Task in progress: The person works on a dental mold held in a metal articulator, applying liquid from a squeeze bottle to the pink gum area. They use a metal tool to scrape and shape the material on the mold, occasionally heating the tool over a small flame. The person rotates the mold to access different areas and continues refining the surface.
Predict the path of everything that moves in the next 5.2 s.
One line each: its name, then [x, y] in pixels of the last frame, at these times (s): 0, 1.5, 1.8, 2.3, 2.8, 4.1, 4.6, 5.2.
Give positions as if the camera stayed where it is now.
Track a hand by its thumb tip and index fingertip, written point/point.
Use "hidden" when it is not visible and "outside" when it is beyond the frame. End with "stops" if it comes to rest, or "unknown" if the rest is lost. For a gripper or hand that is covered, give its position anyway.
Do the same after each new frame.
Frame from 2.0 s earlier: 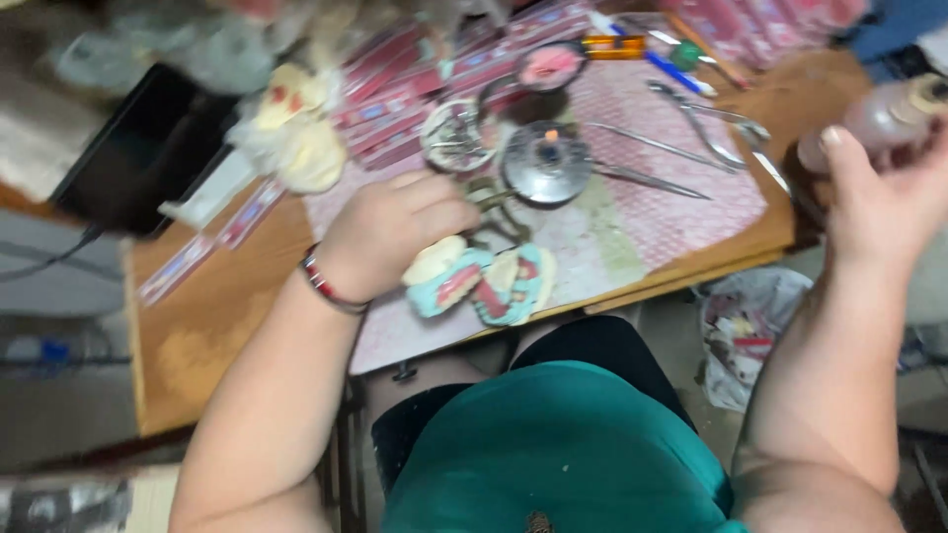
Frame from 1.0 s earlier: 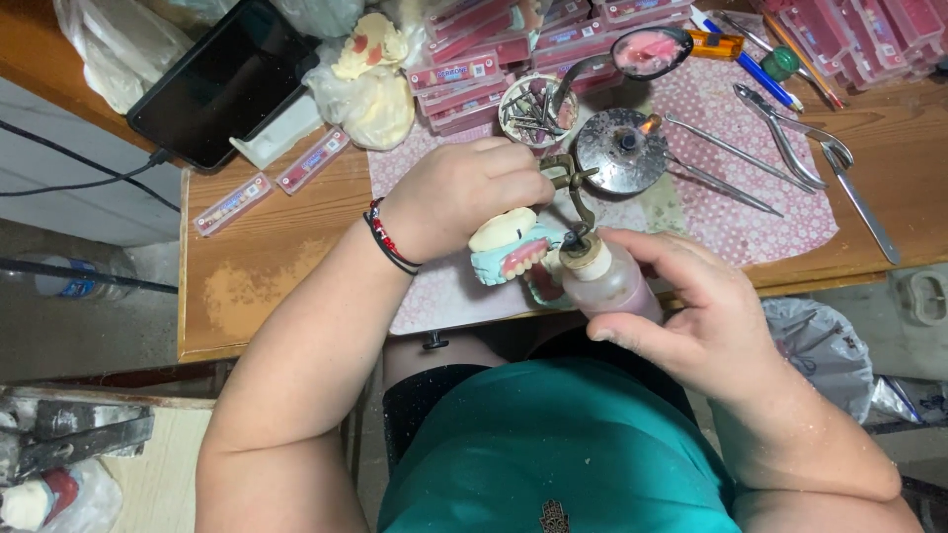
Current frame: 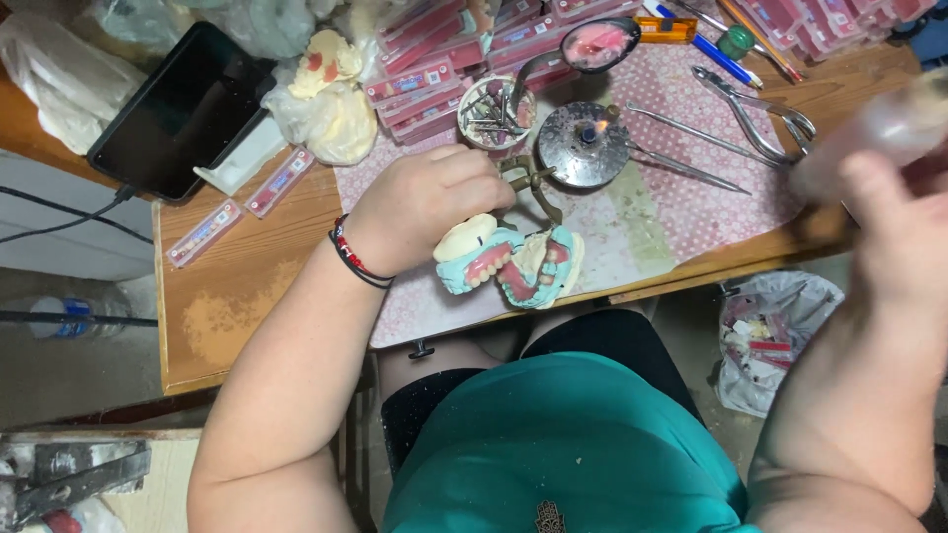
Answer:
dental mold in metal articulator: [507, 255] [515, 229] [515, 227] [504, 229] [507, 243] [502, 245] stops
translucent plastic squeeze bottle: [874, 138] [894, 130] stops
thin metal wax carving tool: [701, 135] [701, 135] [701, 135] [699, 136] [776, 186] [678, 220] [671, 235] [673, 229]
left hand: [508, 202]/[506, 203] [442, 240]/[518, 163] [505, 296]/[514, 171] [493, 302]/[503, 185] [491, 309]/[504, 201] [501, 305]/[506, 198] stops
right hand: [852, 158]/[909, 113] [547, 268]/[571, 246] [554, 266]/[578, 244] [761, 154]/[748, 138] [672, 210]/[678, 206] [560, 240]/[581, 228] [552, 240]/[569, 235] [551, 243]/[574, 233]

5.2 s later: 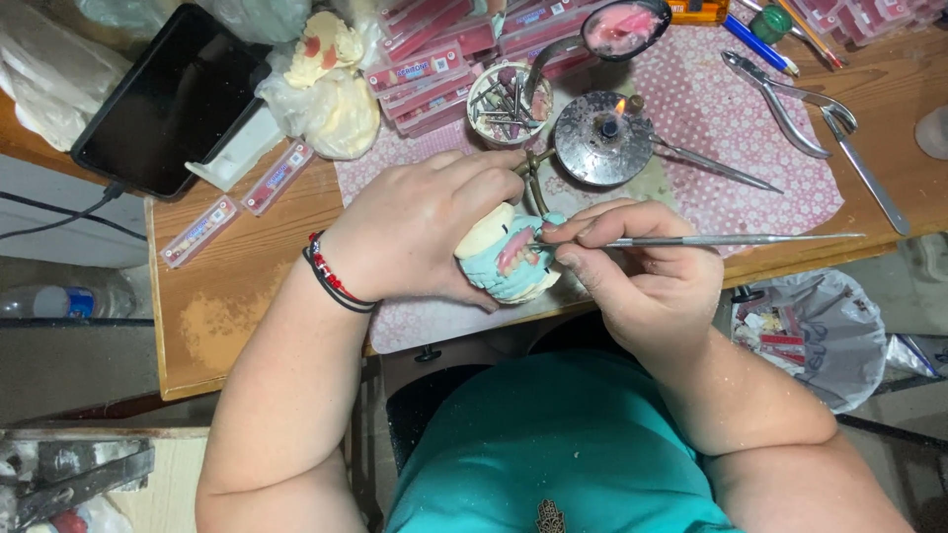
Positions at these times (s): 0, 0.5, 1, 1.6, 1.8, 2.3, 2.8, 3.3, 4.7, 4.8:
thin metal wax carving tool: [699, 240] [696, 240] [698, 247] [701, 249] [698, 252] [703, 242] [784, 195] outside [722, 107] [715, 106]
right hand: [563, 252]/[589, 242] [562, 252]/[586, 244] [563, 252]/[584, 245] [568, 252]/[587, 247] [565, 254]/[580, 248] [574, 245]/[590, 242] [629, 207]/[667, 198] outside [745, 125]/[740, 106] [761, 119]/[752, 91]

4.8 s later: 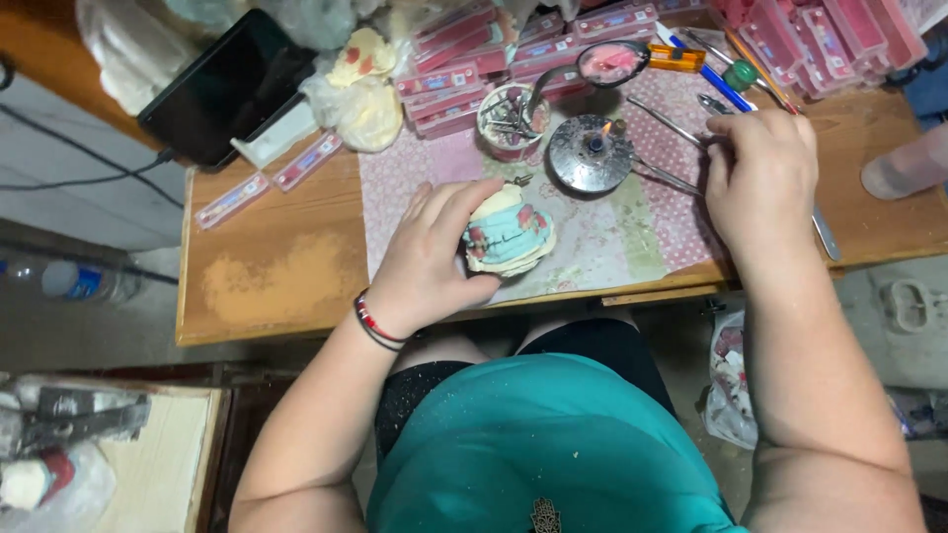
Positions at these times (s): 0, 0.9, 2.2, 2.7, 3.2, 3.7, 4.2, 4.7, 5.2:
dental mold in metal articulator: [507, 230] [204, 523] [669, 292] outside outside outside outside outside outside
left hand: [489, 281]/[499, 184] outside [635, 334]/[673, 251] outside outside outside outside outside outside
right hand: [723, 147]/[715, 122] [245, 398]/[194, 368] [730, 350]/[769, 257] outside outside [938, 500]/outside [898, 524]/outside [935, 528]/outside [935, 485]/outside

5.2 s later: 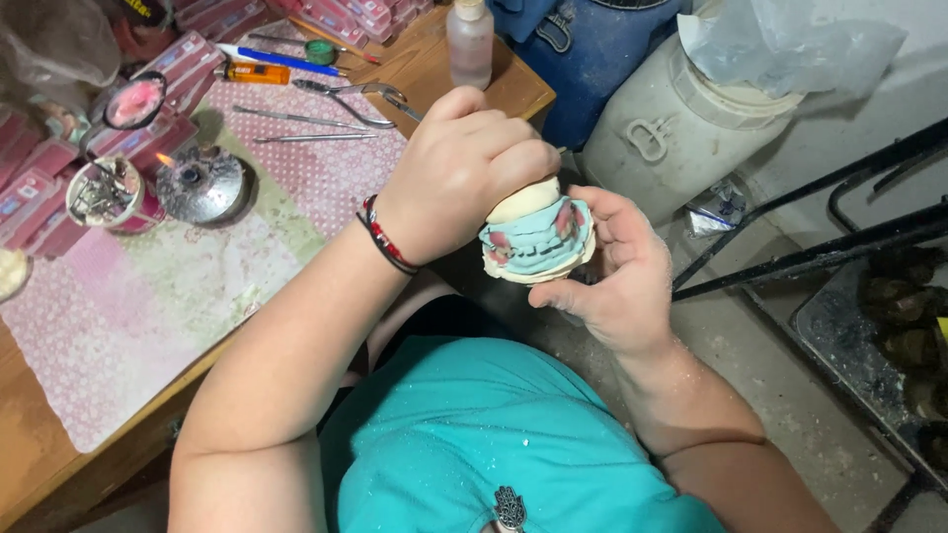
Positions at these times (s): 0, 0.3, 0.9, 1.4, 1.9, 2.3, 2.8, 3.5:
dental mold in metal articulator: [538, 230] [543, 223] [636, 194] [660, 202] [659, 200] [668, 200] [645, 189] [693, 230]
left hand: [549, 154]/[541, 165] [564, 143]/[551, 154] [602, 243]/[597, 131] [622, 256]/[622, 140] [633, 270]/[635, 142] [624, 277]/[627, 147] [610, 232]/[613, 135] [642, 265]/[706, 159]
right hand: [532, 300]/[573, 194] [535, 292]/[585, 189] [565, 264]/[693, 180] [571, 268]/[722, 195] [616, 285]/[694, 172] [607, 283]/[702, 192] [735, 239]/[758, 248] [661, 299]/[693, 156]

